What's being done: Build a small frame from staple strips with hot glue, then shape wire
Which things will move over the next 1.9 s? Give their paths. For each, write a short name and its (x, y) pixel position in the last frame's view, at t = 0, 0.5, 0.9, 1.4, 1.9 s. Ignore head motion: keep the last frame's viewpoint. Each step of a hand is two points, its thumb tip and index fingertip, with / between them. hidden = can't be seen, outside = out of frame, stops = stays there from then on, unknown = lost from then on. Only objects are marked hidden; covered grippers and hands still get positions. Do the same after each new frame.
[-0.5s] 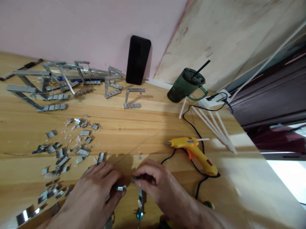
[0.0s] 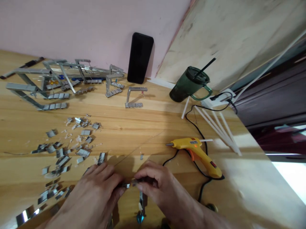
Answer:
left hand: (120, 183)/(122, 190) (120, 185)/(121, 190) (120, 186)/(121, 192) (120, 188)/(122, 193) (120, 190)/(122, 194)

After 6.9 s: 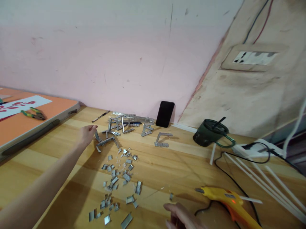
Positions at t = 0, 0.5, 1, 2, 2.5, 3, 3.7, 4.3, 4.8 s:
pile of loose staple pieces: (119, 178) (119, 178) (119, 178) (119, 178) (119, 182) (126, 189) (133, 188) (131, 182) (131, 182)
left hand: (99, 128)/(98, 126) (104, 142)/(102, 139) (106, 136)/(106, 131) (104, 152)/(108, 152) (116, 187)/(112, 165) (126, 155)/(124, 143) (128, 170)/(134, 168) (141, 191)/(144, 194) (141, 194)/(149, 192)

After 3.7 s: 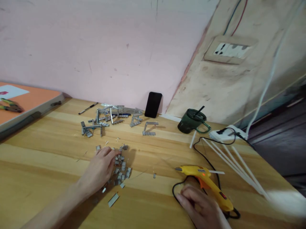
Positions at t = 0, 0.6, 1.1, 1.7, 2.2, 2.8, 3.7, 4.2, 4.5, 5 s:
short staple strip: hidden hidden (133, 174) (140, 186) (142, 191) (144, 193) (145, 193) (149, 191) stops
long thin metal wire: (141, 174) (141, 174) (141, 174) (141, 174) (141, 174) (141, 174) (141, 174) (141, 174) (141, 174) (158, 164)
left hand: (115, 157)/(121, 155) (128, 174)/(130, 176) (127, 176)/(134, 174) (138, 192)/(139, 190) (137, 196)/(139, 195) (136, 196)/(140, 202) (135, 195)/(140, 201) (130, 174)/(132, 170) (144, 176)/(153, 171) (143, 164)/(139, 170)
right hand: (177, 192)/(185, 209) (169, 200)/(169, 208) (159, 185)/(156, 188) (144, 189)/(146, 194) (143, 200)/(142, 196) (146, 203)/(142, 202) (148, 202)/(144, 200) (177, 168)/(178, 175) (178, 170)/(179, 175) (178, 165)/(177, 170)

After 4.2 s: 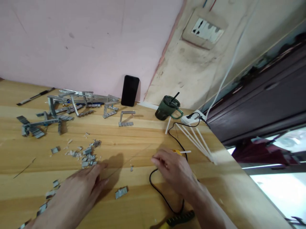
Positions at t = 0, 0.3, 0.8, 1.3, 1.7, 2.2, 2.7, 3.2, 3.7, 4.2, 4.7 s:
short staple strip: (121, 192) (121, 192) (121, 192) (121, 192) (121, 192) (121, 192) (113, 195) hidden hidden hidden hidden
pile of loose staple pieces: (79, 164) (79, 164) (79, 164) (79, 164) (79, 164) (79, 164) (79, 164) (66, 174) (67, 168) stops
long thin metal wire: (127, 162) (127, 162) (140, 157) (148, 152) (148, 153) (154, 167) (194, 189) (194, 187) (179, 186) (160, 190) (141, 191)
left hand: (102, 176)/(106, 169) (119, 173)/(129, 165) (117, 161)/(113, 168) (123, 150)/(123, 154) (130, 154)/(131, 153) (129, 170)/(131, 179) (133, 222)/(151, 207) (115, 203)/(133, 185) (120, 203)/(138, 174) (117, 176)/(115, 155) (124, 184)/(136, 181)
right hand: (153, 158)/(154, 166) (154, 160)/(155, 165) (154, 155)/(154, 159) (164, 148)/(163, 151) (161, 150)/(160, 153) (147, 176)/(142, 166) (204, 138)/(200, 153) (190, 148)/(189, 166) (166, 157)/(169, 175) (152, 161)/(156, 176) (139, 171)/(142, 180)

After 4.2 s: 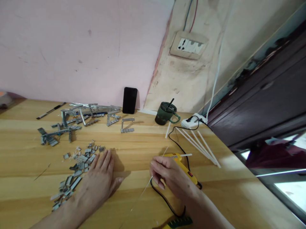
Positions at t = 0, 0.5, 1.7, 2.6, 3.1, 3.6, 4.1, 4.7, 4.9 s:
long thin metal wire: (149, 181) (136, 185) (132, 194) (129, 196) (127, 197) (128, 198) (119, 199) (113, 197) (111, 190)
yellow and green pliers: (171, 224) (171, 224) (171, 224) (171, 224) (171, 224) (171, 224) (171, 224) outside (178, 216)
left hand: (120, 179)/(118, 160) (125, 185)/(136, 182) (137, 195)/(133, 198) (135, 189)/(130, 195) (134, 191)/(129, 196) (133, 195)/(130, 200) (129, 186)/(126, 188) (124, 183)/(123, 181) (120, 174)/(118, 175)
right hand: (148, 162)/(153, 176) (137, 171)/(141, 181) (137, 172)/(141, 179) (135, 182)/(138, 182) (138, 173)/(139, 177) (139, 174)/(142, 178) (157, 179)/(158, 180) outside outside/(168, 226)

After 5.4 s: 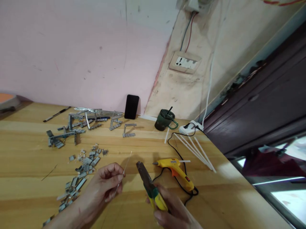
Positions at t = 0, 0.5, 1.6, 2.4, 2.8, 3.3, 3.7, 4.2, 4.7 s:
long thin metal wire: (120, 181) (121, 183) (116, 185) (124, 193) (126, 192) (126, 190) (122, 191) (119, 193) (123, 188)
yellow and green pliers: (153, 192) (147, 197) (151, 191) (143, 196) stops
left hand: (126, 174)/(122, 177) (128, 176)/(123, 181) (124, 174)/(124, 175) (133, 188)/(125, 193) (132, 190)/(127, 191) (130, 189)/(127, 190) (129, 183)/(125, 185) (126, 174)/(122, 178) (125, 171)/(120, 176)
right hand: (157, 213)/(151, 191) (153, 219)/(149, 211) (158, 205)/(154, 200) (133, 178)/(132, 178) (131, 179)/(133, 179) (132, 178)/(133, 182) (129, 184)/(124, 190) (126, 187)/(117, 190) (124, 179)/(120, 194)

